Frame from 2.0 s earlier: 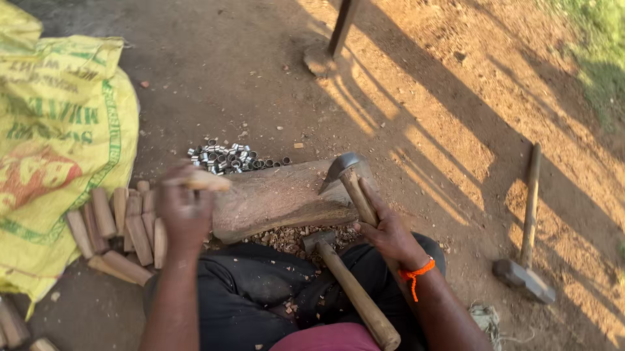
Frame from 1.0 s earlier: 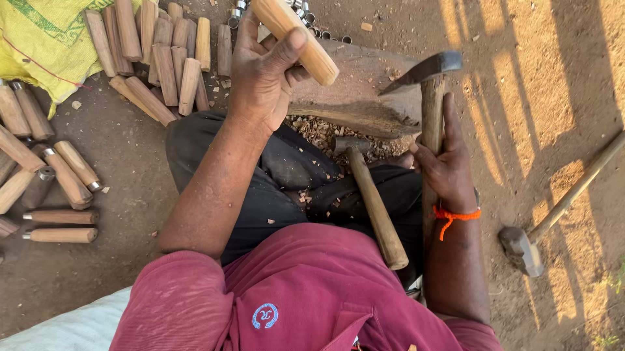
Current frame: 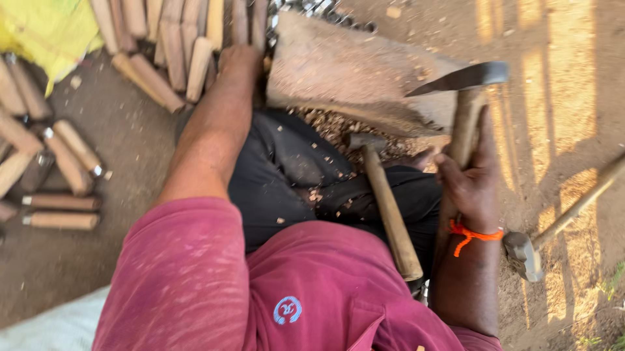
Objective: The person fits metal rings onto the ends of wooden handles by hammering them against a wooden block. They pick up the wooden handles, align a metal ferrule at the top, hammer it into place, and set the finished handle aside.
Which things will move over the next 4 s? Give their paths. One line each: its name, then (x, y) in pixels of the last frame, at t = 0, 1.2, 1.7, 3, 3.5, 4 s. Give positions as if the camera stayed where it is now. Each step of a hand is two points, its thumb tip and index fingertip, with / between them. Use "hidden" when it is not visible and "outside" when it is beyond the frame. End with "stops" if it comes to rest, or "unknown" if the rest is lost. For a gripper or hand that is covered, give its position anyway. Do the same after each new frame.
adze with long wooden shaft: (465, 132) (474, 160) (453, 149) stops
light wooden handle: hidden (237, 76) (348, 150) (312, 121) (328, 126) (340, 133)
metal ferrule ring: hidden (269, 65) (385, 160) (371, 182) (363, 163) (372, 166)
left hand: (259, 63)/(255, 60) (259, 52)/(250, 38) (378, 156)/(375, 127) (312, 88)/(320, 89) (327, 106)/(324, 102) (356, 127)/(345, 114)
right hand: (443, 157)/(493, 108) (455, 160)/(489, 117) (370, 178)/(399, 139) (373, 187)/(372, 170) (356, 174)/(357, 144) (365, 175)/(367, 144)

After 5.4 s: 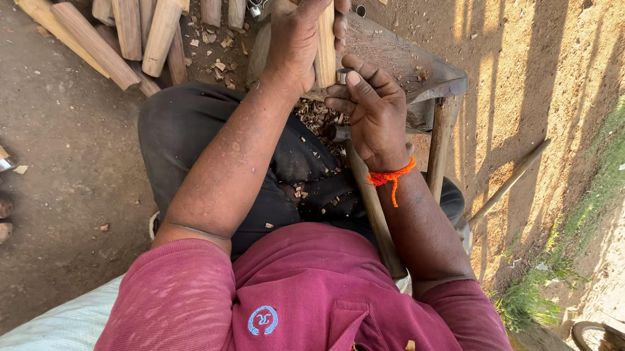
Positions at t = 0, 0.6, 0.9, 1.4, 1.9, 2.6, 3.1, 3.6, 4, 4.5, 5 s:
adze with long wooden shaft: (440, 141) (440, 141) (440, 141) (440, 141) (440, 141) (446, 159) (402, 147) (477, 137) (445, 103) (442, 103) (425, 99)
light wooden handle: (325, 41) (314, 31) (312, 29) (314, 29) (308, 29) (290, 26) (286, 27) (359, 31) (357, 32) (354, 33) (351, 33)
metal ferrule ring: (344, 76) (340, 74) (331, 81) (445, 58) (442, 71) stops
right hand: (355, 76)/(348, 60) (342, 75)/(344, 55) (326, 89)/(334, 67) (447, 59)/(450, 45) (453, 75)/(447, 64) (424, 175)/(466, 126) (385, 173)/(409, 123) (439, 171)/(500, 118) (417, 143)/(466, 84) (413, 140)/(460, 78) (402, 139)/(441, 82)

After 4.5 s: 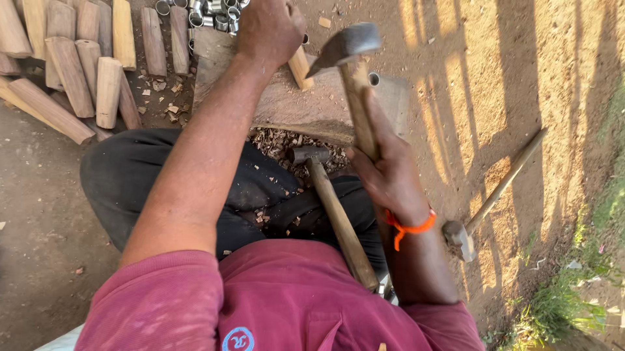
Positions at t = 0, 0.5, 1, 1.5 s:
adze with long wooden shaft: (361, 112) (349, 111) (414, 145) (401, 142)
right hand: (348, 150)/(369, 87) (341, 151)/(358, 93) (377, 182)/(441, 120) (375, 179)/(419, 136)

